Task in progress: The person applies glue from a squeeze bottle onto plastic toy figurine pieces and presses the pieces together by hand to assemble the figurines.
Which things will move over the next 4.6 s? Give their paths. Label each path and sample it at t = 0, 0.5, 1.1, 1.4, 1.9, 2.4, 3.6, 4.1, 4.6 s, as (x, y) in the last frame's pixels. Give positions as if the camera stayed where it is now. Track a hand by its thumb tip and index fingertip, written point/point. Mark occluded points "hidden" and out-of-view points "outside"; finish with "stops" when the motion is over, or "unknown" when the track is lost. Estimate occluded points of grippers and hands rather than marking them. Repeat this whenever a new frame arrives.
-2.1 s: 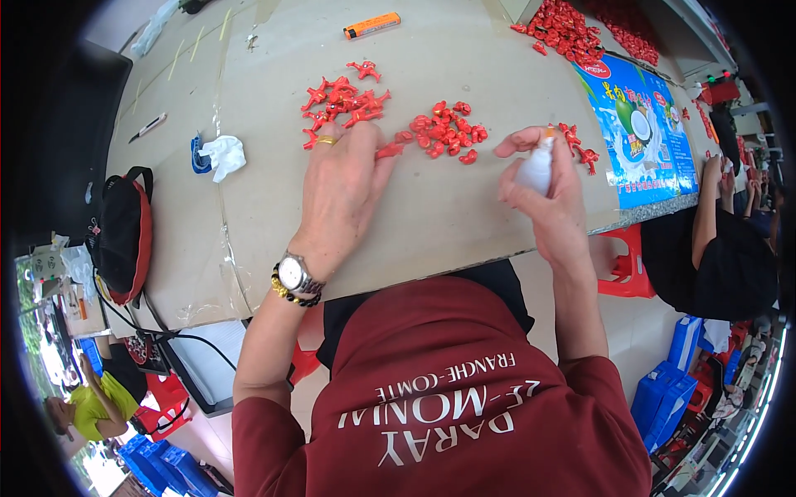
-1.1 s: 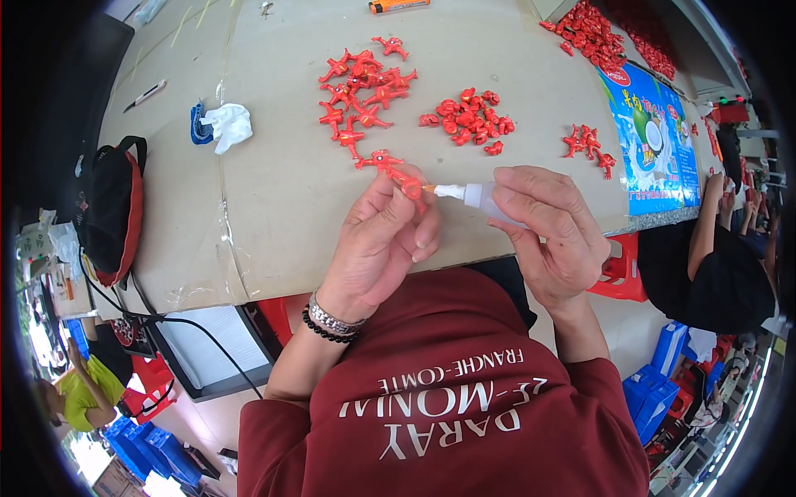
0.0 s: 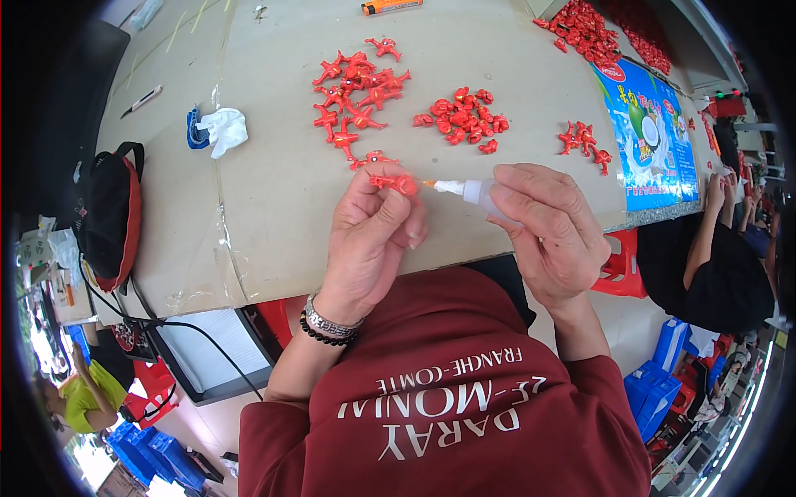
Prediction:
white squeeze glue bottle: (483, 194) (481, 195) (479, 200) (475, 203) (474, 203) (474, 202) (456, 119) (479, 120) (489, 165)
red figurine body: (397, 184) (394, 183) (391, 188) (391, 183) (406, 188) hidden (378, 205) (375, 198) (388, 195)
red figurine head: (423, 121) (423, 121) (423, 121) (423, 121) (423, 121) (423, 121) (420, 120) (437, 114) (431, 174)
left hand: (401, 185)/(407, 178) (399, 186)/(404, 171) (399, 190)/(397, 168) (394, 185)/(400, 167) (387, 184)/(421, 186) unknown
right hand: (495, 208)/(506, 191) (505, 209)/(502, 191) (492, 213)/(503, 198) (494, 216)/(501, 199) (490, 217)/(499, 201) (496, 217)/(499, 199) (459, 120)/(450, 107) (454, 123)/(449, 114) (435, 180)/(443, 165)

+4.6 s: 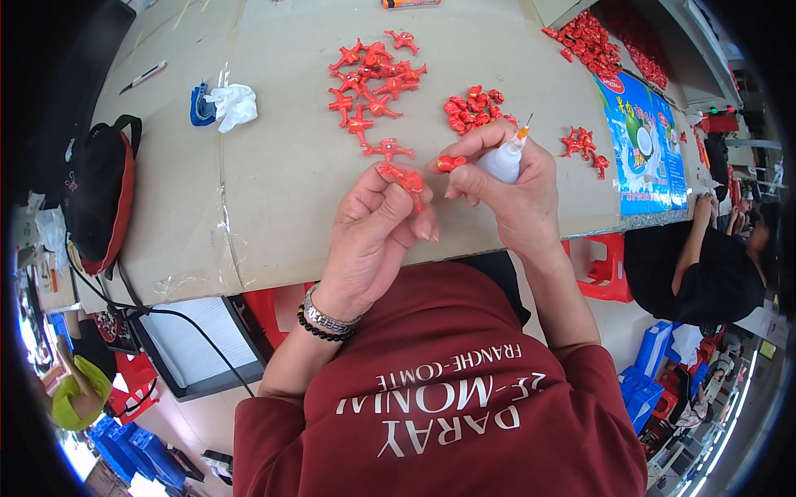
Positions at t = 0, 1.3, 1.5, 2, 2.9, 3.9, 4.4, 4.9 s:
white squeeze glue bottle: (504, 159) (541, 184) (550, 206) (551, 176) (525, 159) (532, 180) (529, 182) (523, 194)
red figurine body: (404, 181) (347, 149) (344, 149) (374, 184) (418, 179) (459, 190) stops
red figurine head: (506, 141) (506, 141) (506, 141) (506, 141) (507, 154) (493, 185) (491, 189) (488, 191)
left hand: (398, 184)/(414, 176) (332, 159)/(357, 147) (323, 159)/(350, 140) (360, 192)/(385, 173) (406, 182)/(424, 178) (456, 194)/(453, 188) (459, 202)/(454, 198) (456, 199)/(451, 200)
right hand: (451, 170)/(460, 156) (495, 179)/(497, 163) (504, 201)/(508, 190) (519, 172)/(520, 163) (508, 157)/(507, 148) (486, 191)/(488, 181) (476, 196)/(487, 186) (467, 201)/(482, 190)

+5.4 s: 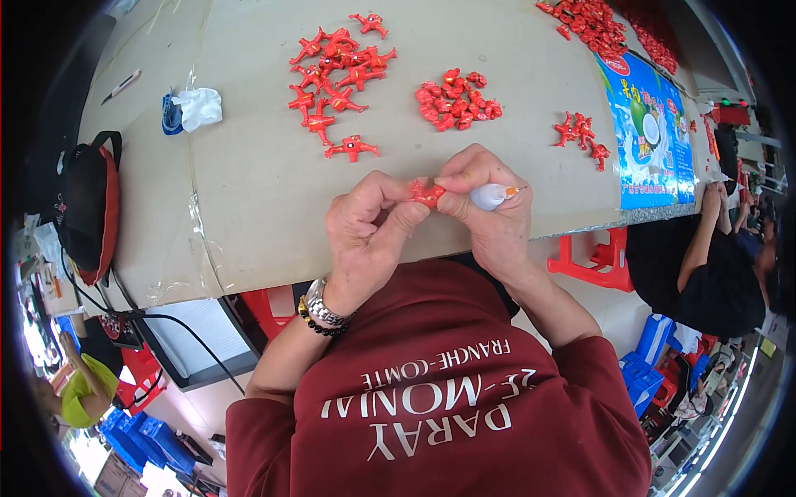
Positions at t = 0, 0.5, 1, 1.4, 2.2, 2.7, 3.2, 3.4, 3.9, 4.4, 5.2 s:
white squeeze glue bottle: (491, 195) (480, 166) hidden hidden (474, 135) (445, 134) (455, 118) (459, 117) (454, 120) (403, 133) (402, 140)
red figurine body: (420, 194) (408, 176) (425, 148) (437, 127) (411, 145) (386, 147) (395, 136) (398, 136) (394, 137) hidden hidden
red figurine head: (435, 195) (425, 178) hidden hidden hidden hidden hidden hidden hidden hidden hidden
left hand: (421, 200)/(418, 197) (403, 188)/(399, 181) (402, 155)/(399, 157) (435, 132)/(436, 127) (415, 149)/(409, 149) (392, 151)/(388, 148) (403, 145)/(398, 143) (405, 147)/(401, 140) (402, 148)/(397, 146) (373, 166)/(369, 160) (373, 163)/(371, 157)
right hand: (433, 204)/(445, 192) (428, 182)/(440, 174) (432, 152)/(443, 152) (431, 123)/(438, 120) (428, 149)/(439, 141) (408, 152)/(417, 142) (413, 139)/(422, 129) (415, 138)/(421, 126) (411, 141)/(419, 132) (395, 154)/(402, 148) (397, 161)/(405, 154)

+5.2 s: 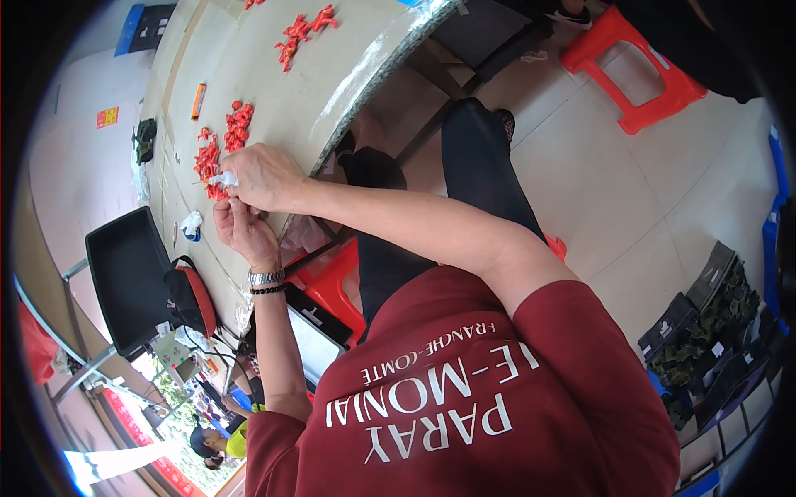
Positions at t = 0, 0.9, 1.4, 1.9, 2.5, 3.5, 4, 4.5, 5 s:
white squeeze glue bottle: (226, 180) (225, 179) (226, 176) (231, 164) (248, 151) (252, 117) (263, 90) (240, 137) (240, 137)
red figurine body: hidden hidden hidden (226, 189) (235, 179) (237, 179) (237, 173) (251, 142) (244, 163)
left hand: (232, 198)/(232, 196) (231, 197)/(233, 197) (232, 195)/(233, 197) (234, 190)/(234, 190) (240, 179)/(242, 180) (239, 182)/(243, 181) (239, 179)/(243, 178) (254, 161)/(257, 164) (249, 164)/(249, 167)
right hand: (235, 189)/(241, 180) (233, 188)/(240, 179) (233, 187)/(239, 178) (233, 178)/(240, 170) (242, 170)/(245, 157) (243, 143)/(239, 125) (251, 111)/(256, 89) (409, 146)/(409, 147) (371, 151)/(374, 152)

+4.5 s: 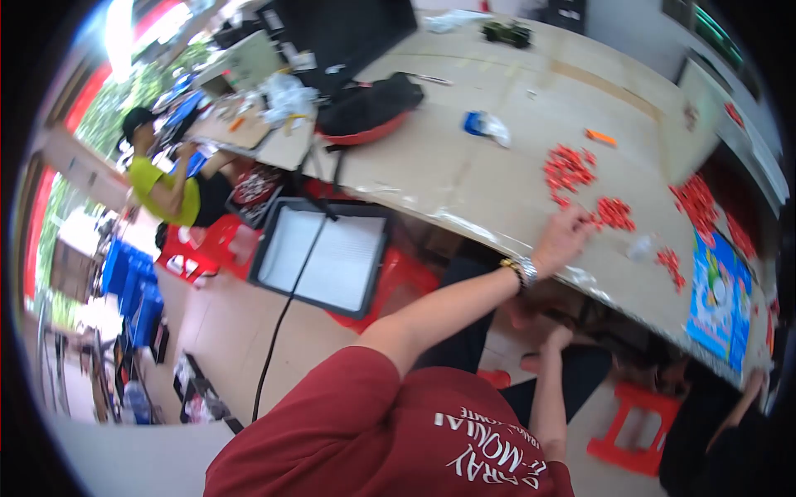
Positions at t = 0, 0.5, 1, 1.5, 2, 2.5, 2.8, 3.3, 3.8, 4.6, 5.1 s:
red figurine body: (592, 220) (574, 213) (575, 213) (578, 216) (581, 221) (568, 205) (568, 206) (541, 199) (553, 199) (563, 210) (559, 210)
left hand: (575, 222)/(569, 222) (575, 219)/(569, 216) (575, 220)/(569, 218) (577, 220)/(570, 218) (579, 227)/(571, 224) (571, 212)/(568, 212) (569, 213)/(566, 210) (542, 204)/(544, 200) (552, 201)/(548, 204) (564, 209)/(567, 209) (555, 216)/(553, 211)
right hand: (548, 309)/(544, 308) (524, 274)/(520, 275) (533, 304)/(530, 307) (544, 324)/(543, 329) (543, 335)/(550, 341) (576, 323)/(575, 318) (565, 341)/(581, 329) (546, 340)/(565, 328) (557, 329)/(572, 325) (515, 342)/(518, 341) (433, 388)/(431, 388)

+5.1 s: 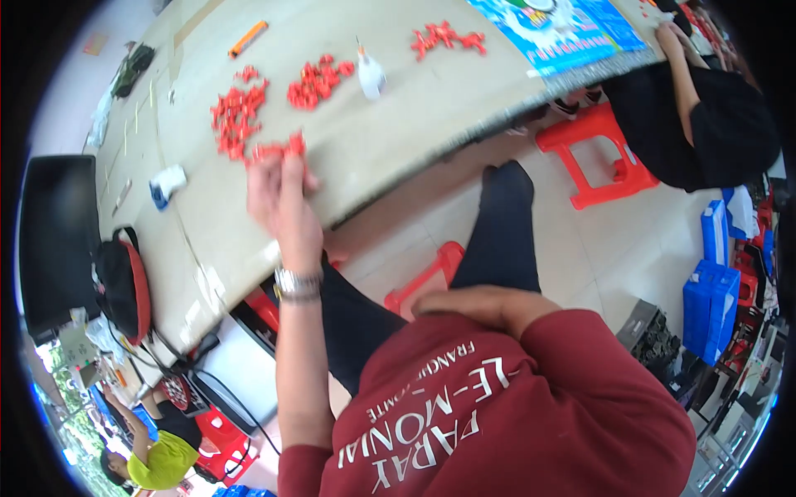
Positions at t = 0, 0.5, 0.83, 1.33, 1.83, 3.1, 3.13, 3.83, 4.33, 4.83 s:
red figurine body: (290, 148) (300, 196) (291, 174) (299, 162) (311, 155) (316, 179) (316, 178) (327, 184) (337, 186) (343, 184)
red figurine head: (297, 143) (310, 190) (301, 167) (308, 156) (319, 148) (328, 174) (329, 173) (339, 179) (346, 176) (358, 180)
left hand: (292, 158)/(287, 156) (302, 198)/(294, 199) (294, 178)/(288, 179) (302, 171)/(299, 171) (314, 162)/(313, 164) (314, 189)/(313, 188) (315, 188)/(314, 187) (328, 188)/(325, 191) (331, 196)/(320, 188) (347, 205)/(343, 189)
right hand: (419, 323)/(419, 322) (415, 291)/(415, 291) (394, 259)/(396, 256) (417, 221)/(418, 219) (465, 68)/(464, 76) (330, 169)/(329, 164) (331, 172)/(331, 166) (343, 176)/(353, 174) (343, 176)/(346, 170) (363, 184)/(364, 173)

